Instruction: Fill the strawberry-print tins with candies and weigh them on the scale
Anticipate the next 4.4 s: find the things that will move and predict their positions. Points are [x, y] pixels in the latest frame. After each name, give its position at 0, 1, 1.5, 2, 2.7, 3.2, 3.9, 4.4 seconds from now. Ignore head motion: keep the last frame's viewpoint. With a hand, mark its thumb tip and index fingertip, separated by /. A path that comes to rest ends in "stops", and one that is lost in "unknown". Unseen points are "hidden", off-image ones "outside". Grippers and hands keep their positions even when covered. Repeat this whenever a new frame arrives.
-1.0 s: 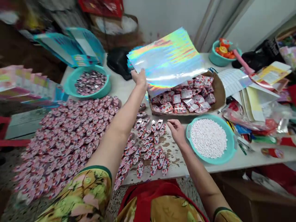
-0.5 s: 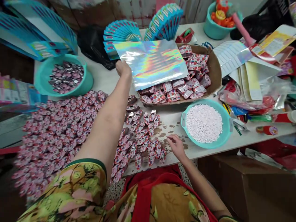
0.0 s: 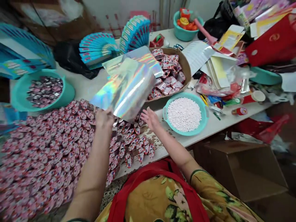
small stack of holographic foil bags: [125, 89] [140, 125] [128, 97] [116, 116] [115, 124] stops
left hand: [120, 112]/[112, 112] [110, 168]/[100, 154] outside outside outside outside outside outside
right hand: [149, 108]/[147, 109] [147, 135]/[151, 124] [92, 130]/[98, 121] [46, 185]/[46, 164] outside outside outside outside

